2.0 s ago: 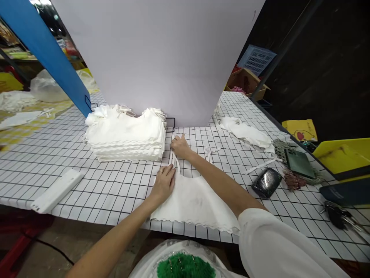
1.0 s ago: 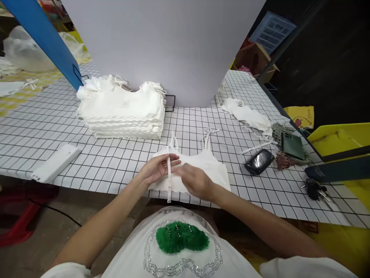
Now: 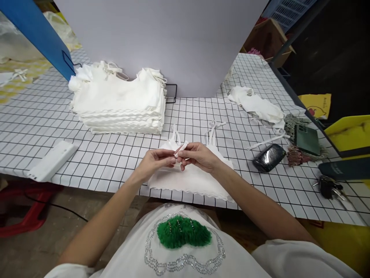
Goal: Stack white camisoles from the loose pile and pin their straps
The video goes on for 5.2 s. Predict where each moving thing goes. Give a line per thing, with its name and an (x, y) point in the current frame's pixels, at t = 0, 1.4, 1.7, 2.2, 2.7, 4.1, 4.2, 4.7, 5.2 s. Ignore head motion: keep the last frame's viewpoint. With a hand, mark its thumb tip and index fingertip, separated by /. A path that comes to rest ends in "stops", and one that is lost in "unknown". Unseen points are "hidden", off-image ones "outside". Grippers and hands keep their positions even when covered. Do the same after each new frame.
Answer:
white camisole: (190, 175) (192, 170) (192, 172) (191, 173) (191, 172) (195, 170) stops
left hand: (176, 157)/(177, 153) (180, 159)/(178, 159) (181, 158)/(179, 160) (181, 158)/(178, 160) (182, 158)/(179, 162) (174, 159)/(177, 144) (183, 151)/(185, 140) (204, 130)/(202, 128) (212, 128)/(208, 129)
right hand: (177, 154)/(177, 155) (185, 146)/(185, 148) (182, 152)/(182, 155) (181, 154)/(181, 158) (185, 153)/(188, 161) (228, 155)/(222, 148) (228, 135)/(222, 137) (217, 113)/(215, 114) (209, 120)/(209, 123)

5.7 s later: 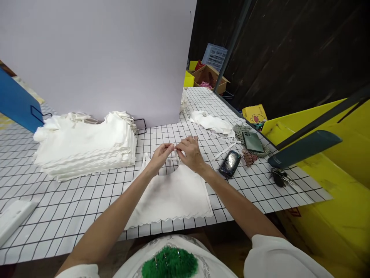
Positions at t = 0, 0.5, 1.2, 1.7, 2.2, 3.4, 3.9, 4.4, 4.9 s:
left hand: (175, 145)/(174, 145) (168, 169)/(169, 172) (176, 167)/(172, 170) (178, 181)/(175, 178) (179, 183)/(177, 184) stops
right hand: (178, 148)/(176, 151) (184, 146)/(181, 148) (171, 169)/(172, 170) (190, 154)/(189, 156) (180, 176)/(181, 180) stops

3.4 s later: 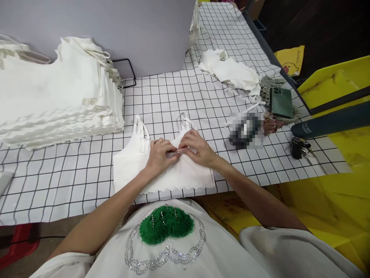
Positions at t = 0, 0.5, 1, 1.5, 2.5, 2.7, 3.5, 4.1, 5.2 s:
white camisole: (169, 171) (168, 171) (168, 171) (168, 171) (168, 172) (168, 172) (169, 169) (168, 164) (166, 161)
left hand: (179, 153)/(177, 155) (179, 153)/(177, 155) (178, 153)/(177, 155) (178, 153)/(177, 155) (179, 152)/(175, 156) (178, 152)/(176, 156) (179, 153)/(178, 154) (178, 152)/(177, 146) unknown
right hand: (180, 148)/(181, 152) (180, 148)/(180, 152) (180, 147)/(180, 152) (181, 148)/(180, 152) (180, 148)/(180, 152) (180, 148)/(181, 152) (182, 134)/(191, 136) (188, 107)/(186, 110) (227, 114)/(224, 104)

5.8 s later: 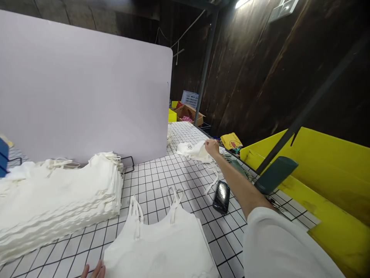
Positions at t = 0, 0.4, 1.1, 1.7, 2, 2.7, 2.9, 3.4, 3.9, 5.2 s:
white camisole: (198, 151) (191, 135) (148, 181) (137, 201) (144, 178) (140, 189) (121, 194) (136, 192) (137, 189) (154, 176)
right hand: (202, 140)/(204, 140) (191, 110)/(194, 113) (178, 153)/(170, 146) (146, 173)/(148, 168) (178, 144)/(185, 138) (155, 165)/(150, 156) (138, 170)/(144, 162) (128, 154)/(141, 148) (164, 116)/(174, 122) (190, 175)/(190, 169)

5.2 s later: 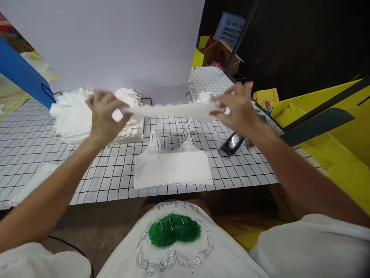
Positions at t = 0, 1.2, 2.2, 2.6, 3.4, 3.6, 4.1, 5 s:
white camisole: (172, 112) (173, 165) (168, 160) (172, 168) (170, 166) stops
left hand: (133, 111)/(127, 109) (146, 163)/(150, 155) (152, 145)/(159, 148) (159, 148)/(162, 148) (151, 139)/(158, 143) (154, 146)/(158, 146) (159, 149)/(159, 152) (159, 150)/(158, 152)
right hand: (209, 110)/(210, 104) (199, 162)/(195, 157) (157, 128)/(148, 126) (162, 152)/(161, 155) (160, 143)/(161, 145) (159, 140)/(161, 143) (161, 144)/(164, 146) (155, 150)/(149, 140)

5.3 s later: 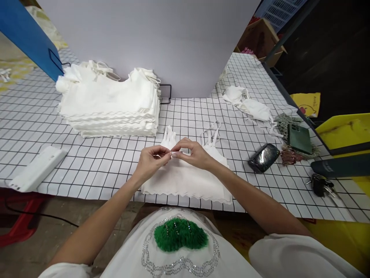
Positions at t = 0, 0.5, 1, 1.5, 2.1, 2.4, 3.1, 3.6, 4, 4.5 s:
left hand: (174, 154)/(171, 156) (170, 163)/(167, 160) (166, 160)/(164, 162) (166, 160)/(163, 162) (167, 159)/(163, 163) (167, 160)/(163, 163) (167, 160)/(164, 163) (168, 160)/(164, 164) (165, 159)/(162, 162) (159, 152)/(159, 147)
right hand: (171, 155)/(171, 155) (176, 151)/(177, 153) (165, 155)/(167, 159) (163, 156)/(165, 159) (163, 156)/(165, 159) (163, 156)/(165, 160) (165, 156)/(166, 161) (167, 157)/(170, 159) (166, 126)/(171, 131) (214, 105)/(209, 106)

